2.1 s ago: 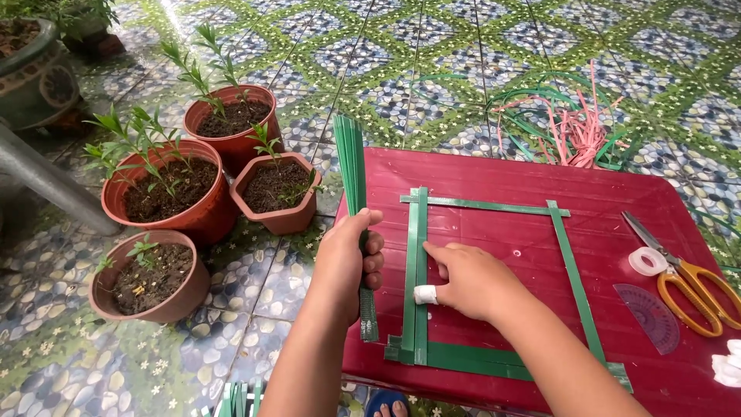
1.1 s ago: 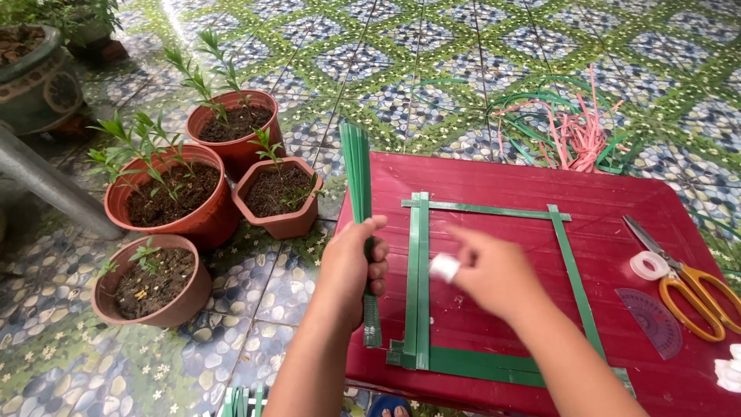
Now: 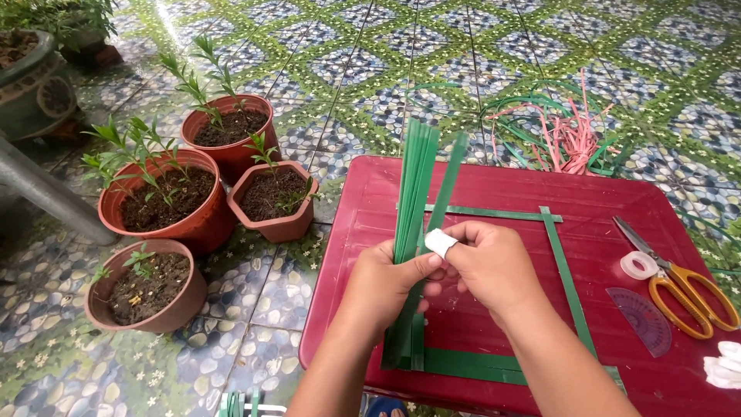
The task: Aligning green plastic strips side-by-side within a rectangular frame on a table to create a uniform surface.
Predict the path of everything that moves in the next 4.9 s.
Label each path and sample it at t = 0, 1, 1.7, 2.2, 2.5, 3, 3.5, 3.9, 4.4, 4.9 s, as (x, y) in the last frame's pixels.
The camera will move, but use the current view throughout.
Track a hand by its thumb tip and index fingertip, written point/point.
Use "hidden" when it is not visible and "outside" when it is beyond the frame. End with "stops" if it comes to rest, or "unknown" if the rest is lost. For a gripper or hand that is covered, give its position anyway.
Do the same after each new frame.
bundle of green plastic strips: (406, 243) (361, 230) (363, 229) (365, 231) (365, 232) (364, 232) (362, 232) (363, 231) (368, 234) (410, 246)
green plastic strip: (433, 232) (448, 290) (437, 284) (433, 284) stops
green plastic strip: hidden (383, 234) (386, 235) (387, 236) (387, 238) (386, 237) (385, 237) (386, 237) (390, 240) (449, 258)
left hand: (442, 256)/(432, 262) (382, 226)/(385, 228) (382, 227)/(386, 229) (384, 229)/(387, 231) (385, 228)/(387, 230) (383, 227)/(385, 231) (383, 227)/(385, 228) (383, 227)/(384, 229) (386, 233)/(388, 235) (440, 254)/(434, 261)
right hand: (438, 248)/(431, 244) (462, 278)/(454, 264) (457, 306)/(441, 269) (453, 305)/(437, 266) (452, 304)/(436, 265) (450, 304)/(436, 266) (446, 302)/(433, 265) (447, 302)/(434, 265) (456, 280)/(448, 251) (455, 261)/(446, 260)

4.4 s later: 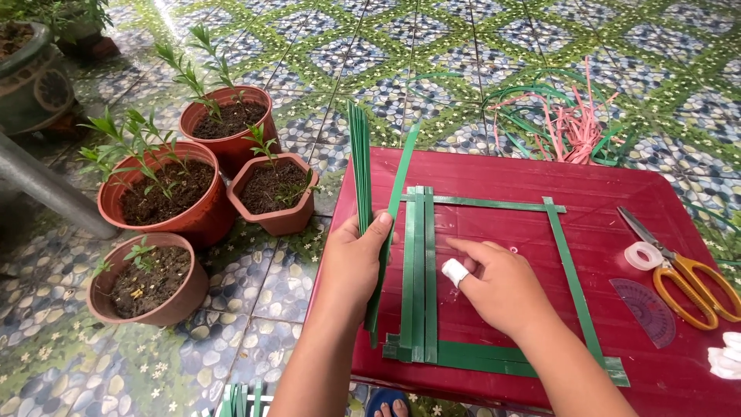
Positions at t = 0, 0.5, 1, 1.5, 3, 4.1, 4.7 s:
bundle of green plastic strips: (366, 224) (409, 236) (370, 226) (372, 226) (371, 223) (374, 223) (377, 229)
green plastic strip: (389, 229) (449, 247) (455, 278) (452, 279) (444, 274) stops
left hand: (384, 223)/(386, 225) (439, 244)/(433, 251) (391, 219)/(394, 238) (391, 219)/(396, 238) (390, 220)/(395, 232) (384, 226)/(399, 227) (388, 231)/(402, 228)
right hand: (456, 270)/(447, 241) (454, 250)/(446, 250) (471, 275)/(463, 278) (467, 293)/(457, 252) (463, 285)/(452, 250) (469, 287)/(461, 249) (465, 278)/(454, 246)

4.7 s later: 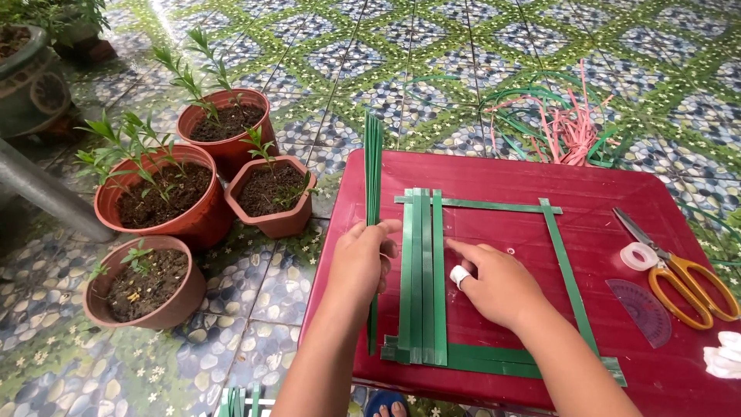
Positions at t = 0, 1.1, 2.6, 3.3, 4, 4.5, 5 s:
left hand: (384, 231)/(398, 228) (385, 231)/(397, 228) (395, 221)/(403, 227) stops
right hand: (460, 278)/(450, 246) (459, 282)/(448, 248) (485, 286)/(474, 262) (470, 291)/(465, 260) (465, 291)/(463, 263) (464, 292)/(460, 265) (461, 288)/(452, 263)

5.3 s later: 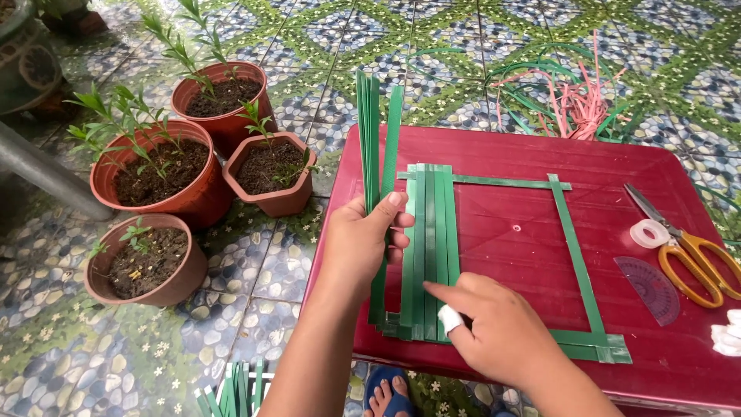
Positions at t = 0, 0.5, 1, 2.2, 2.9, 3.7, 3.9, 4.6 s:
bundle of green plastic strips: (373, 199) (372, 200) (371, 198) (371, 197) (371, 198) (373, 200) (380, 207) (391, 226)
left hand: (398, 194)/(404, 201) (395, 194)/(400, 203) (394, 194)/(400, 202) (395, 194)/(401, 202) (395, 194)/(401, 202) (395, 196)/(401, 205) (397, 207)/(404, 220) (418, 251)/(398, 246)
right hand: (457, 318)/(428, 287) (448, 328)/(426, 297) (437, 334)/(428, 293) (427, 349)/(417, 309) (430, 351)/(418, 307) (450, 358)/(424, 316) (454, 358)/(425, 313) (462, 358)/(436, 313)

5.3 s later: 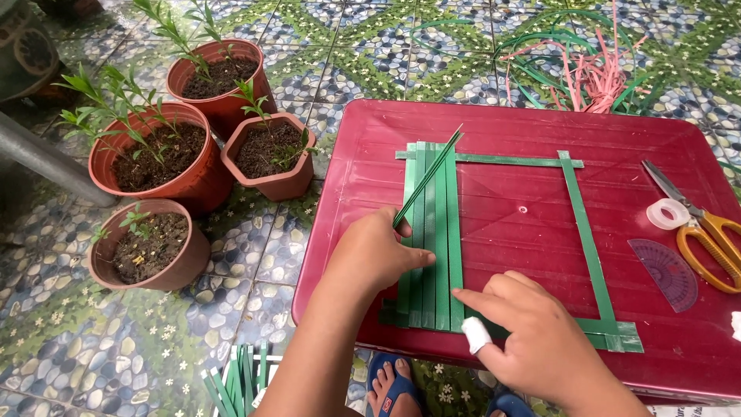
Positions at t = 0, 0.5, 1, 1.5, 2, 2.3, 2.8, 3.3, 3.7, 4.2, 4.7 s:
bundle of green plastic strips: (399, 217) (404, 222) (405, 208) (462, 231) (396, 197) (378, 192) (382, 191) stops
green plastic strip: hidden hidden hidden (483, 224) (487, 229) (478, 239) (479, 239) (472, 242) stops
left hand: (432, 259)/(401, 242) (430, 268)/(403, 249) (419, 216)/(415, 207) (489, 224)/(494, 220) (416, 186)/(432, 186) (397, 177)/(412, 179) (401, 175)/(415, 179) (404, 180)/(418, 182) stops
right hand: (483, 332)/(457, 293) (475, 330)/(455, 294) (486, 309)/(471, 276) (481, 295)/(478, 295) (490, 279)/(489, 257) (487, 274)/(489, 252) (499, 284)/(485, 247) (495, 286)/(480, 249) (492, 285)/(478, 249) (489, 286)/(478, 246) (484, 308)/(479, 251)

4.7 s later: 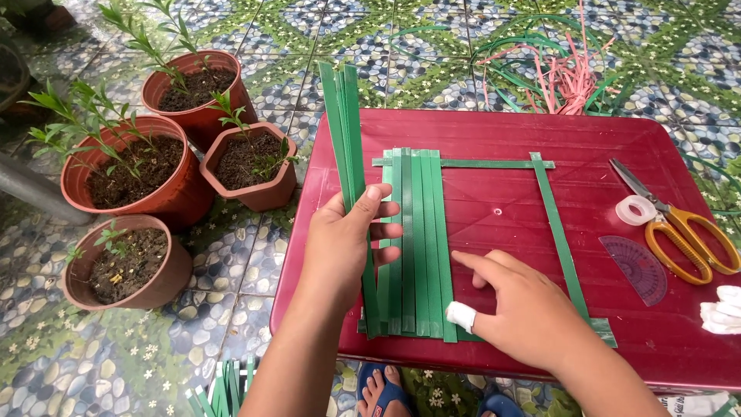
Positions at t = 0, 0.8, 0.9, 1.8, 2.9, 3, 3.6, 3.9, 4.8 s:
bundle of green plastic strips: (355, 202) (358, 201) (358, 202) (435, 237) (358, 216) (357, 217) (358, 217) (358, 217) (371, 223)
left hand: (374, 187)/(388, 190) (376, 189)/(392, 190) (377, 190)/(393, 190) (458, 231)/(471, 228) (375, 188)/(386, 187) (374, 189)/(384, 187) (375, 189)/(384, 188) (378, 189)/(384, 188) (379, 212)/(402, 195)
right hand: (459, 310)/(453, 253) (459, 304)/(455, 252) (455, 303)/(455, 252) (464, 282)/(468, 295) (474, 280)/(463, 241) (472, 281)/(461, 243) (471, 279)/(457, 242) (463, 278)/(455, 243) (463, 275)/(455, 250)

